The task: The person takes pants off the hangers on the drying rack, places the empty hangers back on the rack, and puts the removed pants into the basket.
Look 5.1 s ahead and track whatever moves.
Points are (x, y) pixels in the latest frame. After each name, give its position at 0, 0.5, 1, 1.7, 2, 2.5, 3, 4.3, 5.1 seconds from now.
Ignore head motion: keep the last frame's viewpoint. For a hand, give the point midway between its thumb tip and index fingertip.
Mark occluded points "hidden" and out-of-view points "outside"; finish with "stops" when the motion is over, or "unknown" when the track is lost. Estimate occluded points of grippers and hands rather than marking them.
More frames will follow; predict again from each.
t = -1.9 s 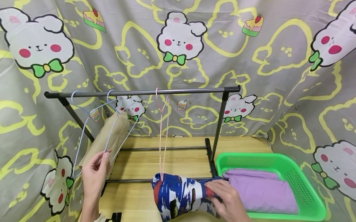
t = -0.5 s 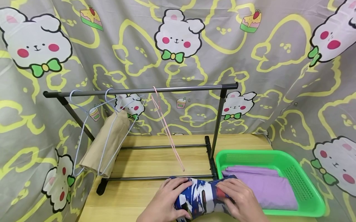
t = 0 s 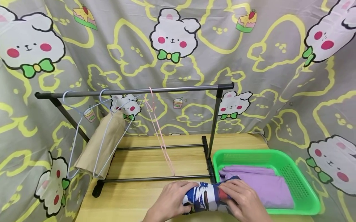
blue, white and red patterned pants: (206, 197) (215, 198) (234, 183) (258, 160) (260, 163) (255, 173) (255, 184) (250, 186) (259, 188)
left hand: (196, 199) (202, 198) (221, 184) (251, 165) (253, 168) (251, 180) (252, 190) (231, 195) (160, 189)
right hand: (224, 194) (224, 200) (246, 184) (276, 167) (271, 166) (274, 176) (267, 185) (258, 175) (223, 132)

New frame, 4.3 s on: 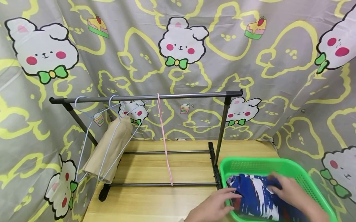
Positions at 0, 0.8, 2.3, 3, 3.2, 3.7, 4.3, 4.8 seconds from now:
blue, white and red patterned pants: (260, 197) (269, 202) stops
khaki pants: (109, 150) (109, 150) (109, 150) (111, 148) (112, 148) (110, 149) (104, 146) (104, 161)
light blue wire hanger: (92, 129) (92, 129) (92, 129) (94, 130) (95, 130) (93, 130) (85, 127) (84, 138)
left hand: (239, 204) (166, 195) (78, 170) (83, 157) (88, 155) (88, 153) (73, 153) (69, 170)
right hand: (268, 184) (231, 139) (222, 130) stops

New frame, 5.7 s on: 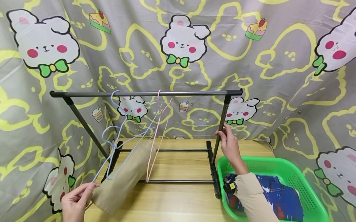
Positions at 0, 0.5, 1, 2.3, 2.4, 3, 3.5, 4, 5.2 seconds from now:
khaki pants: (123, 179) (137, 188) (148, 187) (166, 185) (165, 186) (164, 193) (166, 192) (163, 198) (169, 202)
light blue wire hanger: (120, 155) (138, 165) (152, 162) (171, 161) (172, 162) (176, 167) (179, 167) (178, 169) (177, 174)
left hand: (92, 186) (105, 191) (119, 187) (139, 177) (140, 177) (141, 179) (146, 181) (145, 184) (145, 189)
right hand: (220, 128) (220, 128) (222, 134) (183, 174) (182, 176) (180, 185) (185, 181) (186, 185) (195, 193)

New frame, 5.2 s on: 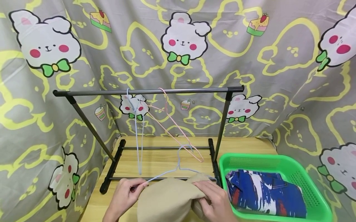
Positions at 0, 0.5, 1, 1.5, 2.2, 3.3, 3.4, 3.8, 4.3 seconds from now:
khaki pants: (171, 199) (181, 197) (184, 200) (184, 200) (185, 200) (186, 200) (186, 201) (187, 201) (191, 199)
light blue wire hanger: (179, 171) (169, 168) (152, 157) (144, 141) (147, 126) (148, 121) (148, 121) (140, 125) (145, 127)
left hand: (148, 186) (139, 187) (125, 183) (125, 175) (134, 155) (139, 144) (138, 145) (135, 147) (148, 161)
right hand: (196, 190) (208, 188) (209, 191) (208, 192) (209, 193) (210, 194) (210, 193) (211, 194) (217, 188)

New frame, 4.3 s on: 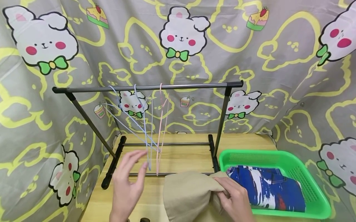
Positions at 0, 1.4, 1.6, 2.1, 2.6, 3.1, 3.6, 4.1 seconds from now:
khaki pants: (191, 195) (207, 196) (208, 198) (219, 199) (242, 187) (269, 167) (271, 171) (264, 176)
left hand: (148, 158) (199, 188) (198, 185) (210, 190) (227, 186) (251, 170) (261, 177) (263, 186)
right hand: (217, 184) (219, 192) (217, 198) (229, 198) (252, 189) (279, 171) (284, 175) (270, 181)

